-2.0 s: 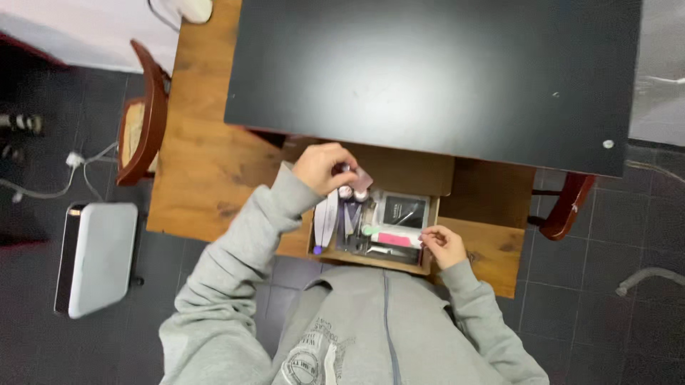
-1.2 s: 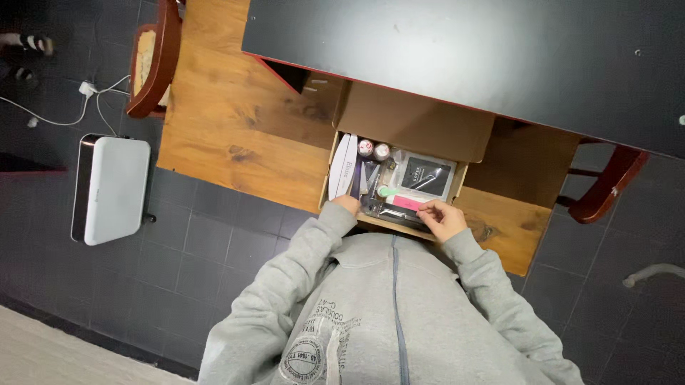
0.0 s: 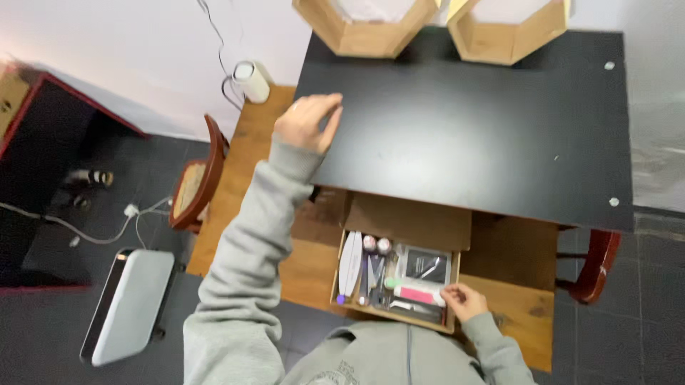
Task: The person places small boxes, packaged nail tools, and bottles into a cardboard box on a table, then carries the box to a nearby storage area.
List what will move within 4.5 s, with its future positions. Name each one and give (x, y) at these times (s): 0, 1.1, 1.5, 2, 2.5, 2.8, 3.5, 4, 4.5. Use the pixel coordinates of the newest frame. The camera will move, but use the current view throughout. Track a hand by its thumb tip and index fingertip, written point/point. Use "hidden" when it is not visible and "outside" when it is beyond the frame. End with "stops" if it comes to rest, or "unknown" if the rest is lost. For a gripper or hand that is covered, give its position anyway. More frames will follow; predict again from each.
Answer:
pink plastic packet of nail clips: hidden outside outside outside (367, 97) (400, 217) (431, 279) (429, 291) (427, 299)
left hand: (337, 107)/(340, 98) outside outside outside (372, 133)/(364, 144) (379, 244)/(371, 243) (407, 295)/(406, 286) (411, 299)/(412, 301) (339, 278)/(334, 275)
right hand: (443, 294)/(445, 293) (464, 285)/(447, 294) (463, 280)/(447, 290) (466, 281)/(449, 291) (489, 266)/(478, 267) (469, 252)/(465, 242) (443, 266)/(450, 254) (436, 283)/(442, 260) (451, 310)/(465, 310)

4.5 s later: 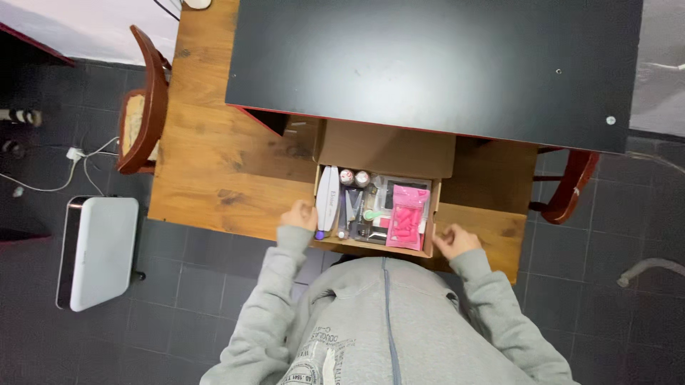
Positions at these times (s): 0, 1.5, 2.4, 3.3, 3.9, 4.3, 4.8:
cardboard shoebox with blue logo: (376, 210) (376, 210) (378, 219) (377, 224) (392, 228) (444, 264) (515, 335)
left hand: (319, 214)/(313, 211) (307, 219)/(298, 212) (298, 180)/(305, 175) (324, 245)/(323, 242) (335, 257)/(333, 231) (380, 281)/(383, 251) (471, 350)/(481, 327)
right hand: (432, 237)/(445, 237) (458, 205)/(461, 200) (479, 208)/(467, 204) (411, 269)/(413, 264) (436, 287)/(451, 272) (505, 365)/(517, 358) outside

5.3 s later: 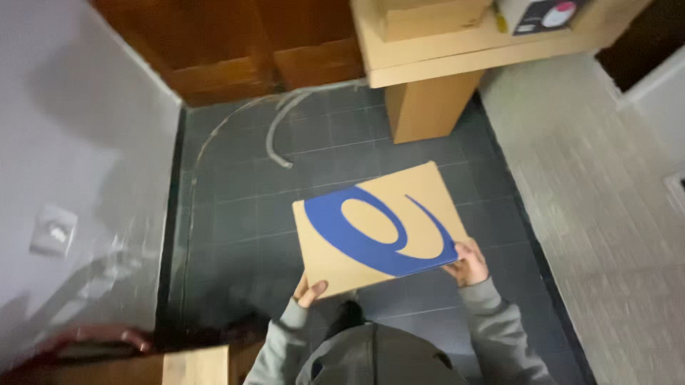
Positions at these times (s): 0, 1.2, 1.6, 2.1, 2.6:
cardboard shoebox with blue logo: (381, 229) (440, 8) outside outside outside
left hand: (323, 283)/(322, 259) (389, 33)/(379, 43) (381, 6)/(368, 26) outside outside
right hand: (457, 245)/(457, 236) outside/(503, 13) outside outside outside/(497, 7)

